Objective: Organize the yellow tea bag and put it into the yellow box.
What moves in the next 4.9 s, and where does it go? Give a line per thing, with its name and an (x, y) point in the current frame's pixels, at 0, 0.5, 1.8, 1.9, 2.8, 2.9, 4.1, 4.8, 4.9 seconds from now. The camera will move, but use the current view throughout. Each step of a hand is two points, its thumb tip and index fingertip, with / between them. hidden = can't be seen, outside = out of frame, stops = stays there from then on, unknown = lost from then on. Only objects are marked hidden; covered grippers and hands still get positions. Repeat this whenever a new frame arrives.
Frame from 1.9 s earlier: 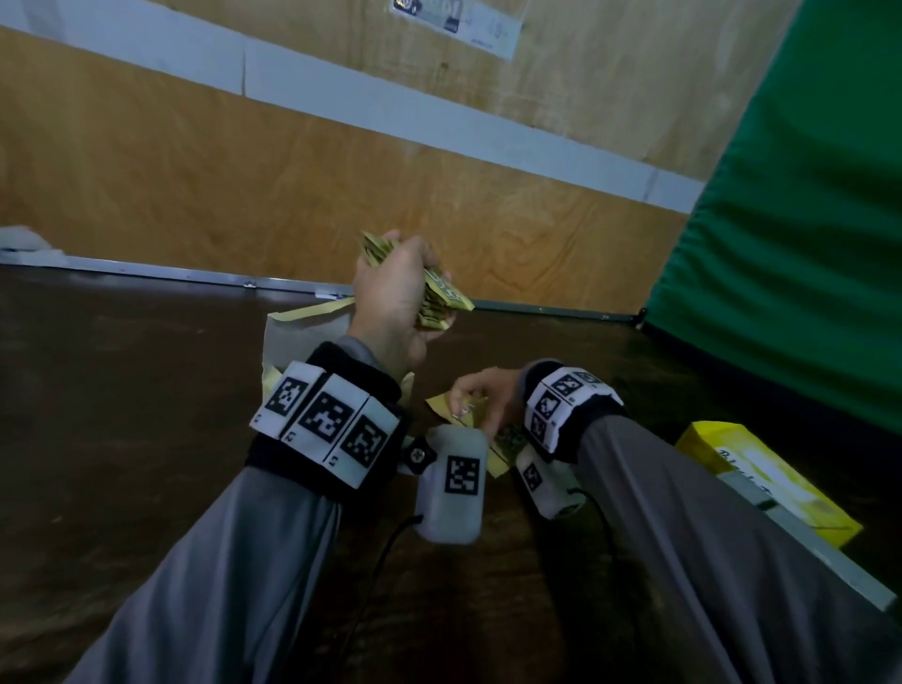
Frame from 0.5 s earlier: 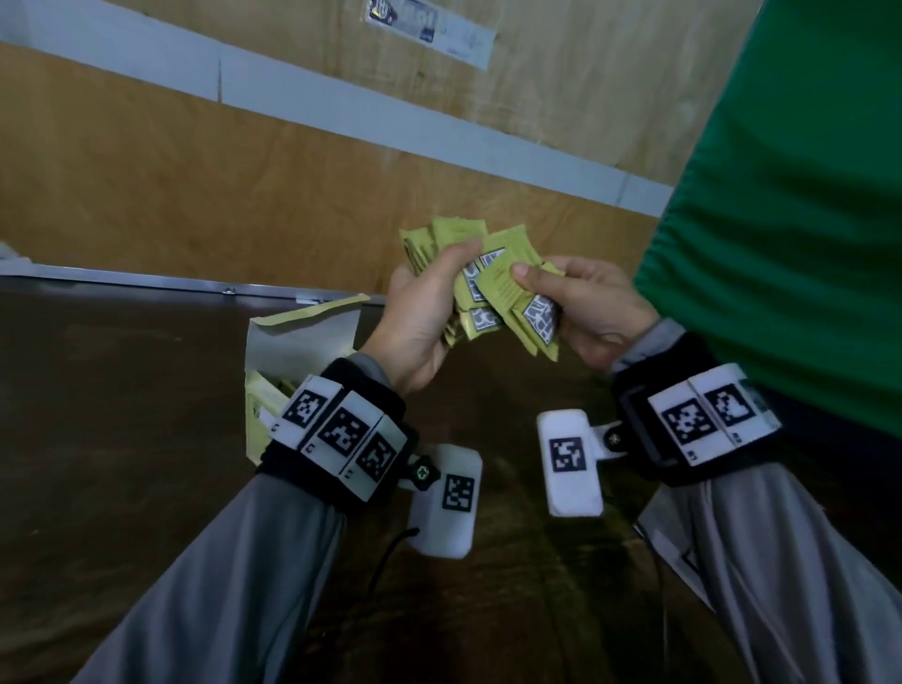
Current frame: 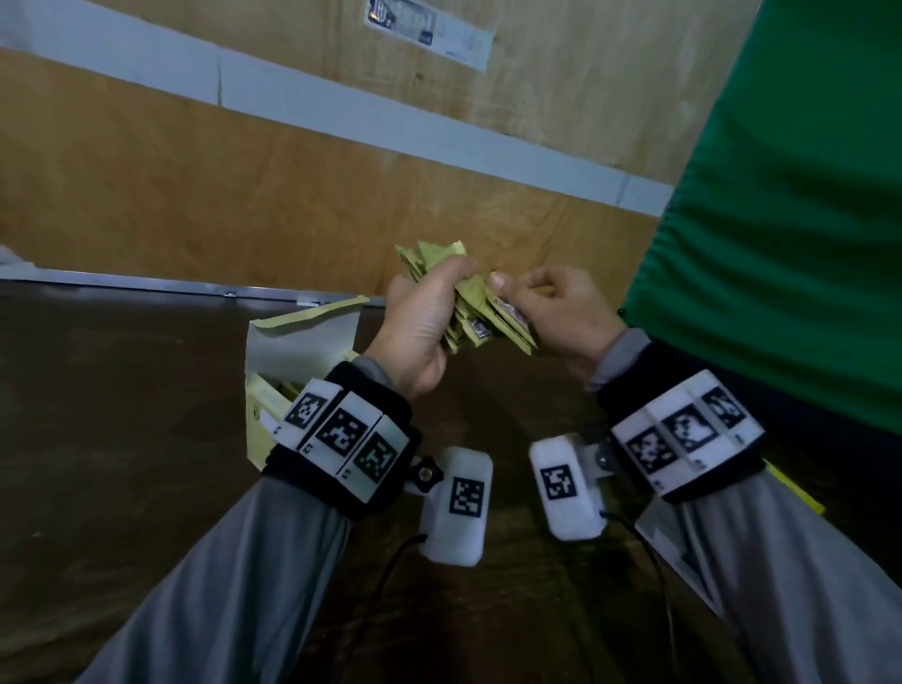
stack of yellow tea bags: (461, 298) (436, 301) (449, 298) (449, 310) (476, 323) (480, 322) (509, 328) (519, 324) (519, 323)
yellow tea bag with printed code: (500, 313) (508, 248) (473, 307) (470, 307) hidden hidden hidden hidden hidden
left hand: (479, 268)/(459, 273) (431, 214)/(456, 259) (479, 269)/(482, 263) (460, 283)/(478, 284) (498, 228)/(529, 298) (506, 249)/(528, 298) (536, 291)/(552, 315) (531, 351)/(555, 313) (528, 345)/(547, 312)
right hand: (487, 280)/(508, 290) (521, 238)/(550, 209) (482, 263)/(492, 307) (487, 259)/(482, 269) (460, 392)/(465, 264) (466, 387)/(473, 266) (502, 386)/(514, 275) (519, 396)/(570, 304) (521, 388)/(575, 305)

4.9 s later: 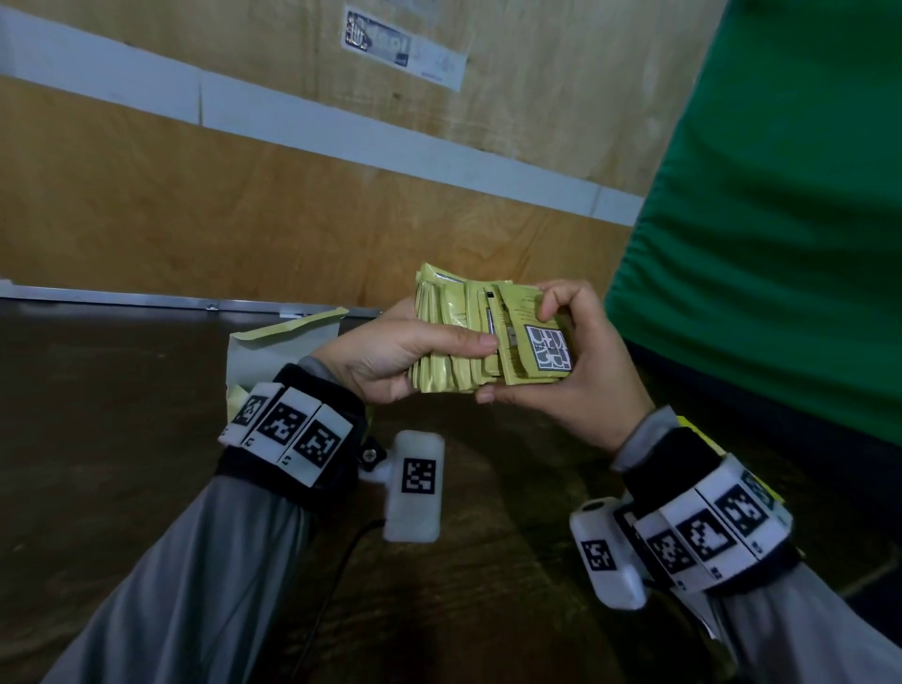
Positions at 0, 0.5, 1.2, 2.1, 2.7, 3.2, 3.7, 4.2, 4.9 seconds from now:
stack of yellow tea bags: (486, 331) (484, 359) (508, 327) (511, 406) (538, 382) (527, 398) (521, 395) (511, 390) (521, 398)
pale yellow tea box with flip lid: (273, 367) (273, 367) (273, 367) (322, 446) (465, 500) (464, 522) (472, 530) (459, 521) (476, 531)
left hand: (495, 351)/(514, 320) (518, 327)/(531, 336) (500, 268)/(526, 312) (285, 491)/(363, 426) (440, 546)/(471, 495) (460, 481)/(452, 473) (484, 480)/(460, 465) (469, 494)/(473, 458) (501, 514)/(474, 486)
right hand: (487, 392)/(538, 314) (467, 412)/(487, 318) (461, 355)/(521, 272) (490, 417)/(521, 366) (522, 387)/(557, 355) (506, 405)/(535, 369) (505, 406)/(529, 366) (496, 410)/(520, 364) (511, 414)/(530, 366)

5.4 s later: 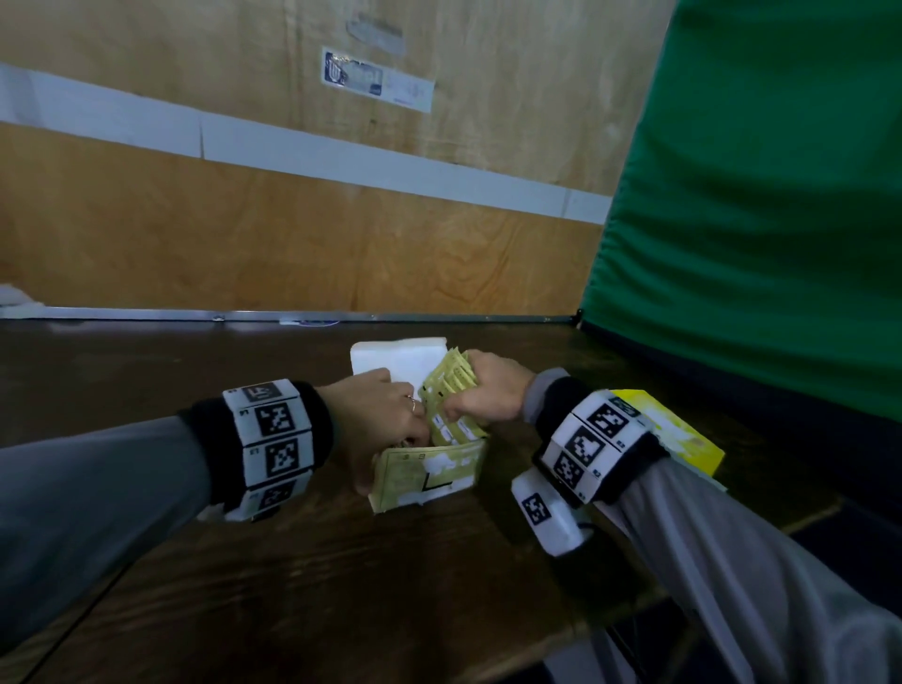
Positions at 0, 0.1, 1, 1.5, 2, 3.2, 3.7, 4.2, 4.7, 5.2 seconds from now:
stack of yellow tea bags: (451, 396) (448, 399) (430, 402) (453, 424) (473, 433) (463, 447) (482, 448) (475, 435) (453, 431) hidden
pale yellow tea box with flip lid: (427, 458) (427, 459) (429, 457) (446, 467) (449, 468) (452, 468) (461, 471) (461, 463) (451, 457) (447, 462)
left hand: (389, 489)/(431, 442) (387, 491)/(430, 440) (417, 500)/(432, 369) (455, 457)/(436, 359) (477, 477)/(483, 383) (462, 495)/(498, 420) (469, 499)/(499, 424) (477, 489)/(491, 403) (428, 387)/(424, 326) (424, 444)/(438, 418)
right hand: (444, 412)/(451, 385) (440, 418)/(444, 405) (426, 411)/(425, 380) (439, 376)/(456, 394) (486, 397)/(475, 411) (487, 452)/(499, 440) (508, 449)/(503, 440) (501, 438)/(505, 462) (500, 351)/(498, 335) (488, 438)/(471, 418)

